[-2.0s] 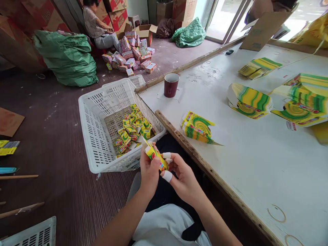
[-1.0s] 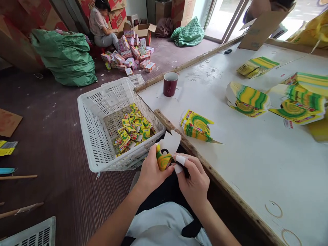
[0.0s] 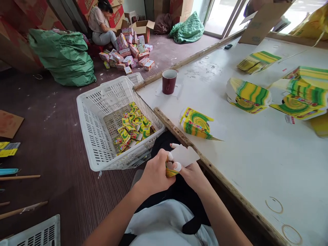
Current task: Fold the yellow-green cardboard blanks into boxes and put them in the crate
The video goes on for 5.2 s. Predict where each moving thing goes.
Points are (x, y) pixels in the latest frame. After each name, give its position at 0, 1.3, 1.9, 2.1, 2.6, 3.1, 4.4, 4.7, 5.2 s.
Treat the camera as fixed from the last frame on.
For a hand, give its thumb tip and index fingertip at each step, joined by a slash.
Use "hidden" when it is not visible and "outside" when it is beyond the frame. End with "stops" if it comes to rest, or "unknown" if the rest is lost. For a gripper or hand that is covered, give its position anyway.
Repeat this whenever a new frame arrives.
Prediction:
yellow-green cardboard box blank: (176, 163) (167, 154) (169, 152) (165, 153) (167, 154) (127, 132) hidden hidden hidden
yellow-green cardboard box blank: hidden hidden hidden hidden hidden (199, 119) (160, 150) (164, 151) (164, 150)
left hand: (171, 172)/(170, 161) (163, 153)/(156, 145) (165, 152)/(159, 145) (162, 151)/(157, 144) (162, 151)/(158, 145) (128, 133)/(112, 126) (158, 151)/(157, 149) (137, 146)/(152, 138) (172, 159)/(159, 143)
right hand: (169, 162)/(168, 149) (172, 161)/(171, 145) (179, 154)/(186, 132) (173, 159)/(174, 138) (174, 161)/(174, 143) (204, 132)/(209, 120) (164, 160)/(164, 158) (176, 156)/(171, 155) (176, 158)/(172, 152)

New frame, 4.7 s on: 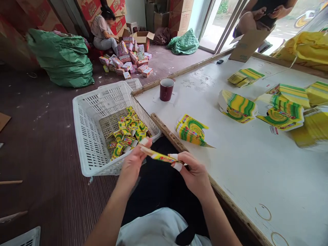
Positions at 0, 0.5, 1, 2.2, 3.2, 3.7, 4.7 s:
yellow-green cardboard box blank: (160, 156) (160, 156) (166, 167) (162, 160) (163, 158) (166, 160) (124, 131)
left hand: (133, 152)/(148, 144) (167, 165)/(155, 149) (175, 173)/(162, 150) (160, 159)/(152, 152) (158, 153)/(150, 148) (161, 156)/(156, 152) (127, 139)/(112, 131)
right hand: (171, 162)/(167, 161) (171, 164)/(167, 158) (172, 159)/(165, 163) (176, 160)/(176, 144) (171, 167)/(168, 149) (182, 162)/(180, 143) (198, 140)/(205, 128)

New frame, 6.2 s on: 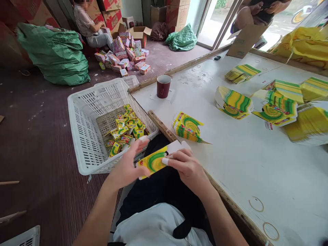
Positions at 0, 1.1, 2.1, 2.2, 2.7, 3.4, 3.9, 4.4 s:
yellow-green cardboard box blank: (158, 160) (167, 157) (161, 155) (158, 156) (159, 159) (117, 133) hidden hidden
yellow-green cardboard box blank: hidden hidden hidden hidden hidden (190, 125) (182, 128) (147, 154)
left hand: (153, 169)/(150, 142) (173, 170)/(162, 146) (158, 156)/(150, 149) (156, 153)/(148, 148) (157, 153)/(150, 144) (119, 138)/(106, 131) (151, 155)/(148, 140) (142, 152)/(148, 150)
right hand: (171, 160)/(161, 162) (185, 158)/(166, 153) (170, 159)/(179, 139) (166, 164)/(175, 143) (170, 164)/(163, 159) (197, 136)/(203, 123) (182, 144)/(191, 129) (151, 168)/(155, 157)

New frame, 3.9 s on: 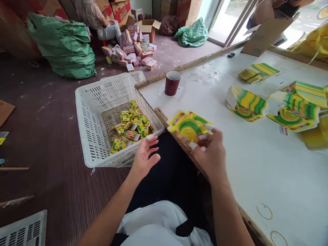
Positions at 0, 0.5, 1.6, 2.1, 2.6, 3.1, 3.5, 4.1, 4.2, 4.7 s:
yellow-green cardboard box blank: (190, 128) (153, 152) (160, 151) (161, 158) (162, 153) (169, 167) (177, 164) (170, 154) (162, 156) (166, 160)
left hand: (158, 153)/(154, 138) (149, 150)/(154, 148) (152, 149)/(157, 156) (146, 158)/(148, 139) (170, 167)/(159, 145) (176, 176)/(167, 148) (170, 174)/(171, 160) (166, 158)/(155, 148) (162, 154)/(153, 147) (165, 156)/(157, 150)
right hand: (189, 144)/(200, 129) (157, 167)/(161, 156) (162, 162)/(165, 160) (178, 161)/(168, 161) (172, 162)/(175, 154) (177, 160)/(167, 168) (172, 162)/(168, 153) (180, 157)/(180, 139) (175, 160)/(175, 142) (172, 167)/(174, 153)

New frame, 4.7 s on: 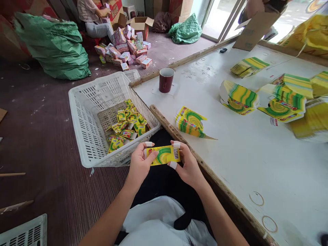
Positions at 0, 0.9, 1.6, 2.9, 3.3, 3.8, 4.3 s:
yellow-green cardboard box blank: (192, 120) (196, 120) (156, 147) (168, 164) (170, 156) (169, 156) (164, 155)
left hand: (161, 151)/(154, 146) (152, 145)/(148, 138) (151, 146)/(153, 143) (171, 173)/(168, 147) (168, 169)/(164, 154) (167, 169)/(163, 155) (164, 162)/(158, 146)
right hand: (168, 161)/(170, 148) (196, 131)/(207, 122) (157, 158)/(160, 152) unknown

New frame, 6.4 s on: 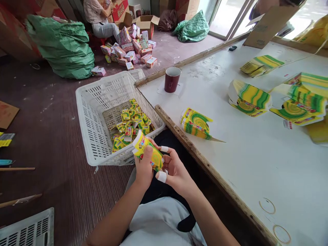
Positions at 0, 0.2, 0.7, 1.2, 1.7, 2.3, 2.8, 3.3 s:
yellow-green cardboard box blank: (149, 152) (149, 151) (157, 148) (159, 149) (166, 155) (174, 166) (174, 158) (168, 161)
left hand: (151, 144)/(152, 145) (152, 146)/(153, 145) (152, 146)/(156, 145) (146, 143)/(151, 140) (174, 170)/(163, 148) (177, 176)/(172, 152) (171, 172)/(169, 157) (169, 173)/(172, 158)
right hand: (153, 175)/(158, 150) (151, 175)/(157, 151) (160, 162)/(158, 158) (167, 159)/(162, 161) (180, 159)/(176, 156) (179, 153)/(171, 160) (179, 159)/(170, 153) (166, 166)/(163, 146)

